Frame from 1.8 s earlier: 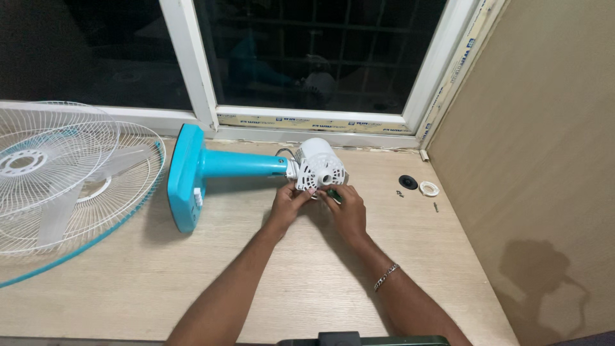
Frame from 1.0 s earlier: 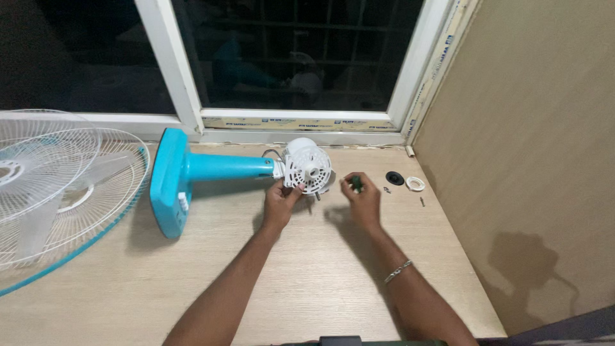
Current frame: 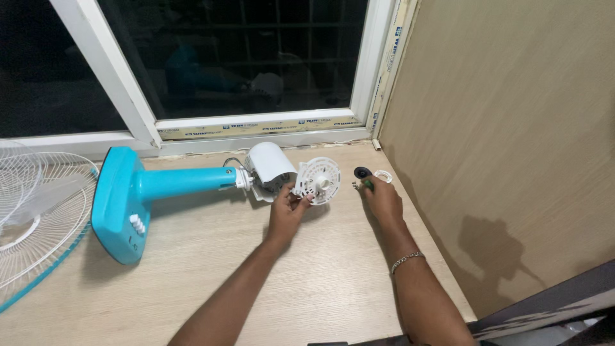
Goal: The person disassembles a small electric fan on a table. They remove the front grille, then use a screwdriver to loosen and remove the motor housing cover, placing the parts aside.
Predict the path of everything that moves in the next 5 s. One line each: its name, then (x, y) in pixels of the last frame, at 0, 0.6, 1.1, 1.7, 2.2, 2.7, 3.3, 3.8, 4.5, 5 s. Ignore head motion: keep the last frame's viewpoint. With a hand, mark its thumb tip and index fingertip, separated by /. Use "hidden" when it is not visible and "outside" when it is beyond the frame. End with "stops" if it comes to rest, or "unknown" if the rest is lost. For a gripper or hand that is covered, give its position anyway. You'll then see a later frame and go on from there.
blue fan body with white motor: (187, 181) (187, 181) (190, 182) (191, 183) (187, 187) (186, 185) (190, 193) (158, 193) stops
white perforated motor cover: (318, 181) (317, 197) (371, 158) (355, 168) (322, 172) (325, 170) (341, 161) (249, 177) outside (6, 241)
green-handled screwdriver: (366, 184) (350, 190) (394, 174) (376, 181) (347, 193) (348, 190) (362, 188) (290, 183) (140, 208) (126, 211)
left hand: (311, 197)/(305, 185) (298, 205)/(305, 204) (273, 195)/(267, 177) (271, 192)/(269, 185) (273, 200)/(269, 192) (270, 200)/(269, 185) (273, 211)/(272, 200) (228, 191)/(231, 192) outside outside
right hand: (364, 187)/(365, 182) (334, 193)/(330, 188) (382, 170)/(387, 163) (360, 177)/(366, 172) (329, 199)/(334, 191) (335, 189)/(338, 183) (351, 184)/(354, 181) (277, 181)/(277, 178) (121, 220)/(128, 210) (107, 226)/(118, 220)

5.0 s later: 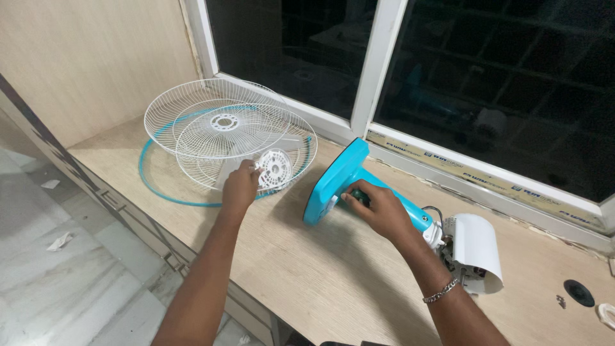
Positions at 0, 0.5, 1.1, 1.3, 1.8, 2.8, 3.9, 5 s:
white perforated motor cover: (273, 169) (268, 165) (271, 168) (271, 168) (271, 168) (282, 155) (291, 143) (257, 152)
green-handled screwdriver: (359, 196) (373, 197) (390, 200) (392, 200) (381, 203) (345, 184) (310, 159) (305, 160)
white wire grille with slotted hub: (225, 122) (225, 122) (225, 122) (225, 122) (225, 122) (225, 122) (239, 139) (255, 147)
left hand: (261, 169)/(253, 163) (262, 155)/(251, 151) (290, 248)/(285, 234) (286, 248)/(285, 234) (295, 220)/(300, 205) (277, 161)/(281, 152) (254, 175)/(260, 173) (254, 169)/(255, 164)
right hand: (344, 200)/(348, 198) (357, 199)/(362, 198) (371, 201)/(376, 201) (374, 201)/(377, 200) (364, 205)/(368, 204) (328, 188)/(331, 178) (297, 165)/(303, 158) (293, 167)/(298, 164)

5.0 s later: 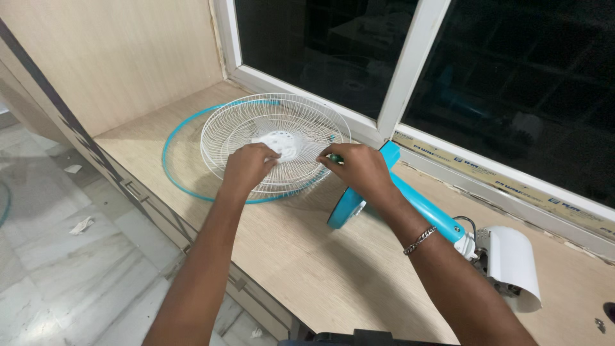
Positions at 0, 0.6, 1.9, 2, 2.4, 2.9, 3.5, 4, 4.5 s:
blue fan body with white motor: (415, 199) (415, 199) (418, 209) (417, 207) (419, 195) (413, 195) (419, 196) (420, 192) (440, 196)
white perforated motor cover: (276, 146) (258, 158) stops
green-handled screwdriver: (333, 158) (392, 158) hidden hidden (567, 316) outside outside stops
left hand: (276, 164)/(277, 159) (320, 138)/(319, 134) (466, 284)/(511, 273) (462, 279)/(503, 272) (455, 253)/(481, 255) (416, 215)/(397, 202) (447, 206)/(446, 211) (444, 207)/(438, 205) (455, 204)/(464, 219)
right hand: (319, 164)/(324, 162) (369, 157)/(373, 152) (528, 270)/(526, 270) (527, 272)/(519, 269) (506, 278)/(511, 280) (581, 325)/(582, 313) (574, 321)/(581, 307) (521, 289)/(545, 270) (563, 287)/(522, 251)

